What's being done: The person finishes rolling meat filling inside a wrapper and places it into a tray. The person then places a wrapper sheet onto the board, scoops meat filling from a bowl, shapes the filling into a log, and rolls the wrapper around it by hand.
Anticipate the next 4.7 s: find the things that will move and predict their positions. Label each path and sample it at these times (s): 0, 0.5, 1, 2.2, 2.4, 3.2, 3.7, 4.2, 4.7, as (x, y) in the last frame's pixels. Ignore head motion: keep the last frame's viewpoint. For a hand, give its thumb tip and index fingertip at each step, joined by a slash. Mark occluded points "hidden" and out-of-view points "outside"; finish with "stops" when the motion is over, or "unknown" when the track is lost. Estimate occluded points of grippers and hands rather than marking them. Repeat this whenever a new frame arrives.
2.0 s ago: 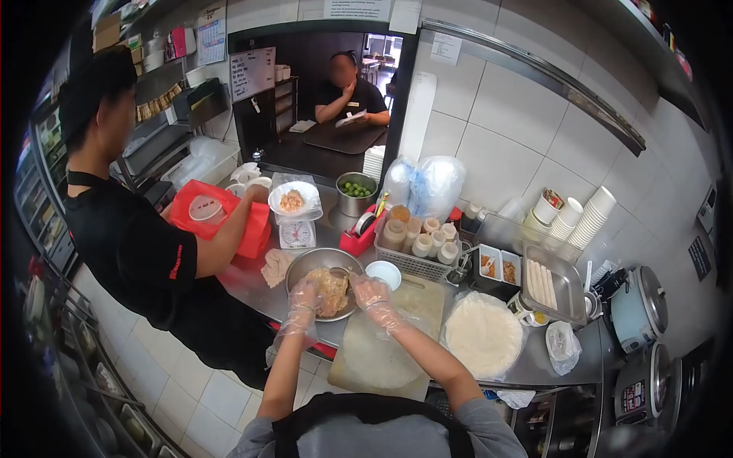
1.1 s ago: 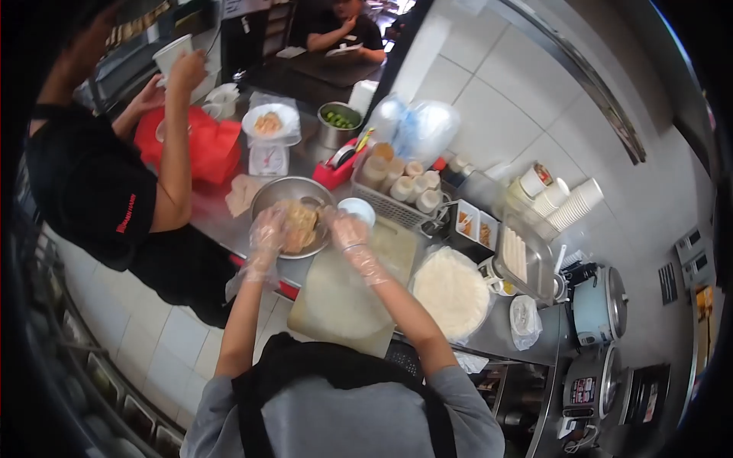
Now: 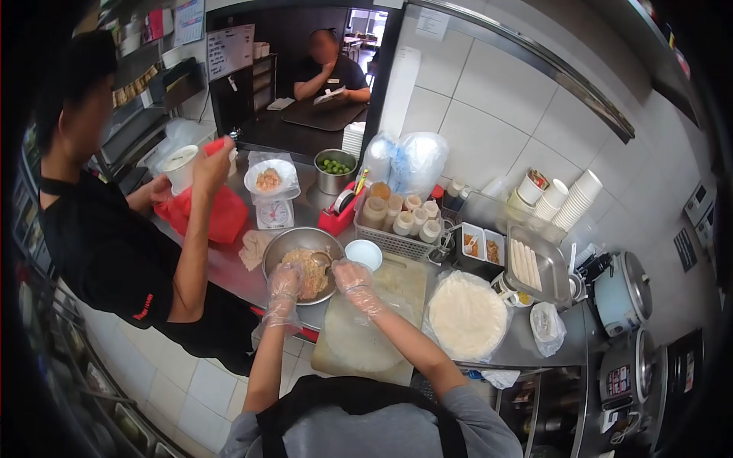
left hand: (300, 274)/(297, 272) (302, 269)/(299, 268) (305, 273)/(303, 274) (294, 256)/(291, 250) (283, 254)/(282, 245) (291, 253)/(290, 245) (301, 257)/(290, 244) (294, 262)/(286, 246) (292, 259)/(291, 256)

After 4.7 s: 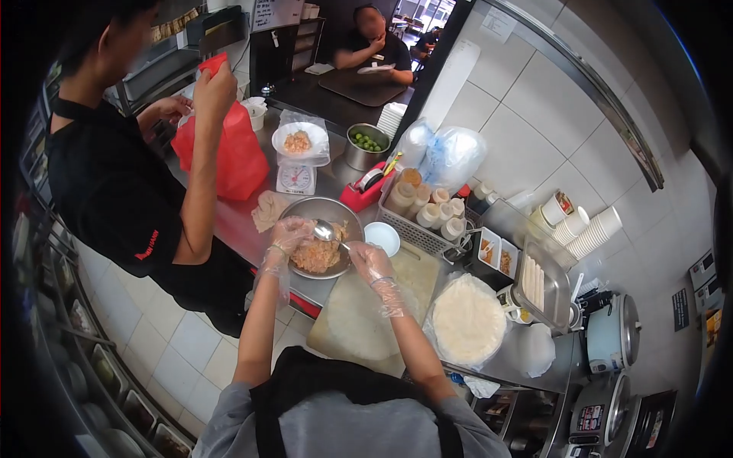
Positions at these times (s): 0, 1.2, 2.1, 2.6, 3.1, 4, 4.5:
portion of minced meat filling: (297, 142) (297, 142) (297, 142) (293, 141) (299, 133) (412, 250) (381, 309)
left hand: (311, 229)/(309, 226) (305, 231)/(310, 225) (299, 208)/(304, 198) (271, 129)/(280, 135) (269, 130)/(281, 142) (294, 202)/(313, 199) (349, 311)/(350, 300)
right hand: (352, 253)/(350, 250) (316, 231)/(317, 222) (325, 186)/(325, 181) (293, 142)/(289, 135) (295, 134)/(297, 129) (418, 250)/(415, 239) (380, 315)/(386, 297)

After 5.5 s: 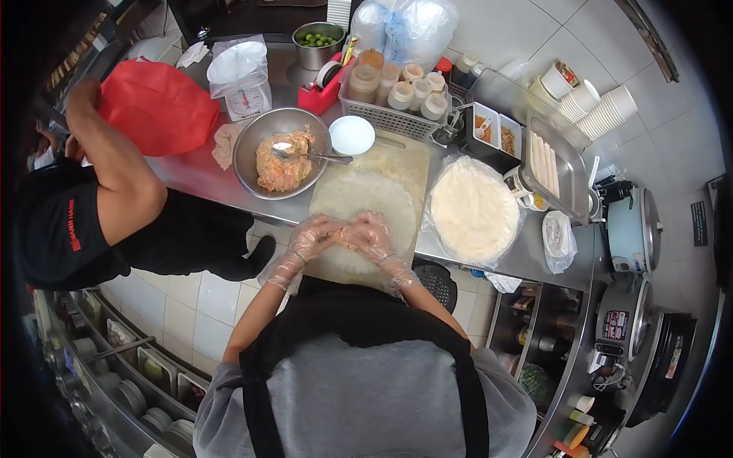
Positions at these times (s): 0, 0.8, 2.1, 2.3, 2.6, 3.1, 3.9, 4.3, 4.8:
right hand: (346, 244)/(350, 231) (345, 246)/(348, 226) (354, 249)/(352, 226) (353, 248)/(353, 229) (353, 243)/(353, 229) (348, 244)/(348, 225) (357, 239)/(360, 226) (362, 246)/(359, 226) (364, 236)/(367, 221)

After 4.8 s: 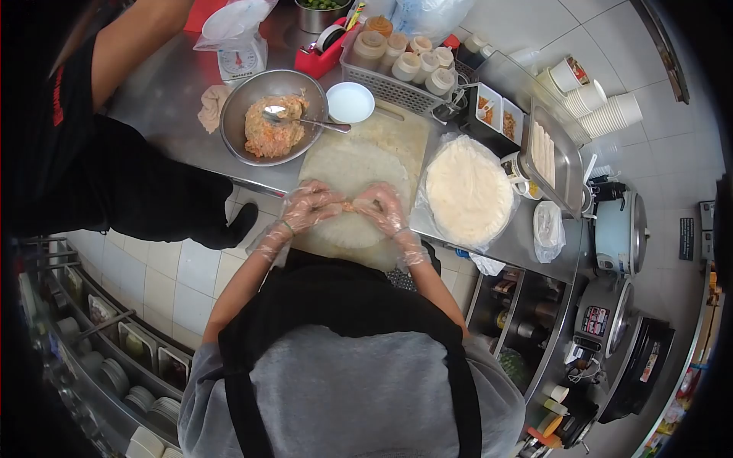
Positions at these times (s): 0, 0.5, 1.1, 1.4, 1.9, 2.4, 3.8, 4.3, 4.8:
left hand: (333, 215)/(339, 198) (317, 211)/(326, 195) (311, 211)/(317, 196) (311, 211)/(317, 196) (313, 211)/(318, 197) (312, 211)/(317, 197) (332, 214)/(336, 199) stops
right hand: (357, 209)/(361, 194) (345, 214)/(347, 202) (345, 214)/(347, 198) (360, 220)/(360, 199) (365, 220)/(369, 207) (367, 216)/(366, 196) (351, 213)/(351, 200) (362, 223)/(362, 199) (371, 221)/(372, 200)

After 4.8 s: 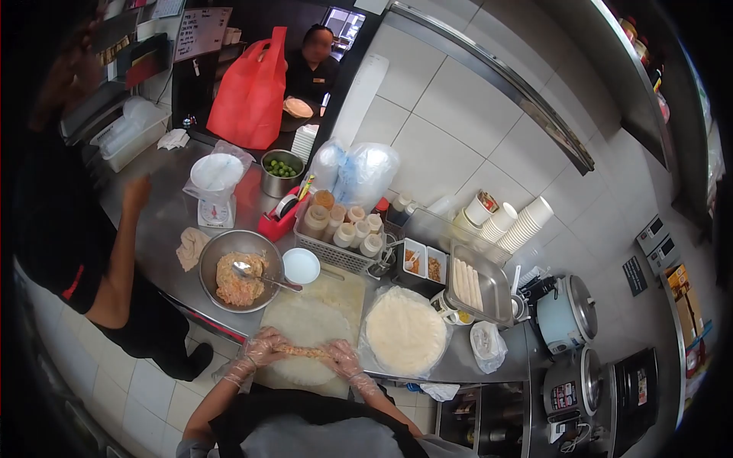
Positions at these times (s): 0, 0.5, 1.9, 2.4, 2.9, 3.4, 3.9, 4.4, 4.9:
left hand: (286, 358)/(288, 345) (301, 359)/(302, 346) (286, 357)/(291, 345) (281, 357)/(286, 344) (281, 358)/(286, 343) (289, 360)/(290, 343) (300, 360)/(304, 348) (279, 355)/(286, 344) (276, 356)/(282, 343)
right hand: (322, 363)/(321, 346) (315, 358)/(314, 343) (309, 363)/(310, 349) (315, 362)/(314, 347) (328, 361)/(326, 346) (329, 360)/(330, 345) (322, 362)/(322, 348) (305, 357)/(305, 347) (318, 364)/(316, 348)

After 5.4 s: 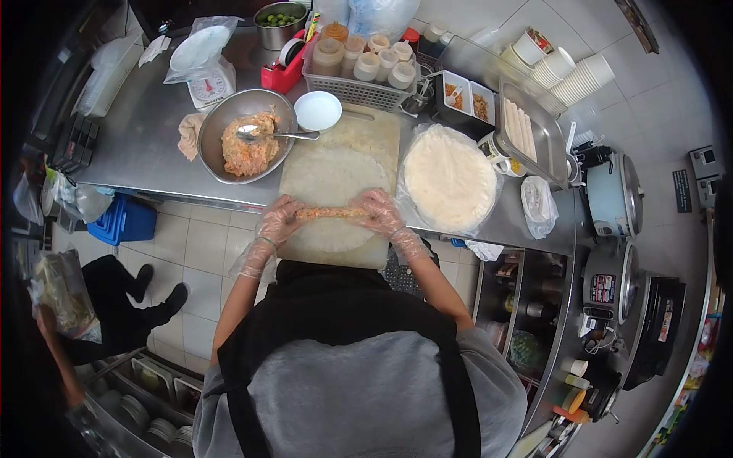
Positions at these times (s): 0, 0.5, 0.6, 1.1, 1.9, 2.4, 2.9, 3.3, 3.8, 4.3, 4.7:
portion of minced meat filling: (331, 212) (334, 212) (337, 212) (333, 212) (338, 211) (343, 214) (340, 208) (338, 198) (331, 201) (326, 204) (338, 201)
thin round wrapper sheet: (337, 199) (337, 199) (337, 199) (337, 199) (335, 198) (339, 187) (343, 183) (341, 178) (339, 182) (339, 184) (343, 180)
left hand: (301, 224)/(305, 208) (301, 224)/(305, 207) (302, 225)/(305, 207) (300, 224)/(305, 206) (341, 248)/(342, 239) (337, 234)/(339, 226) (315, 208)/(315, 198) (315, 184)/(315, 175) (346, 170)/(342, 167) stops
right hand: (358, 221)/(352, 203) (363, 220)/(360, 201) (364, 218)/(364, 198) (365, 216)/(368, 206) (371, 221)/(367, 202) (360, 235)/(357, 217) (369, 209)/(367, 202) (365, 186)/(367, 174) (341, 210)/(342, 193) (321, 214)/(322, 195) (310, 218)/(307, 201)

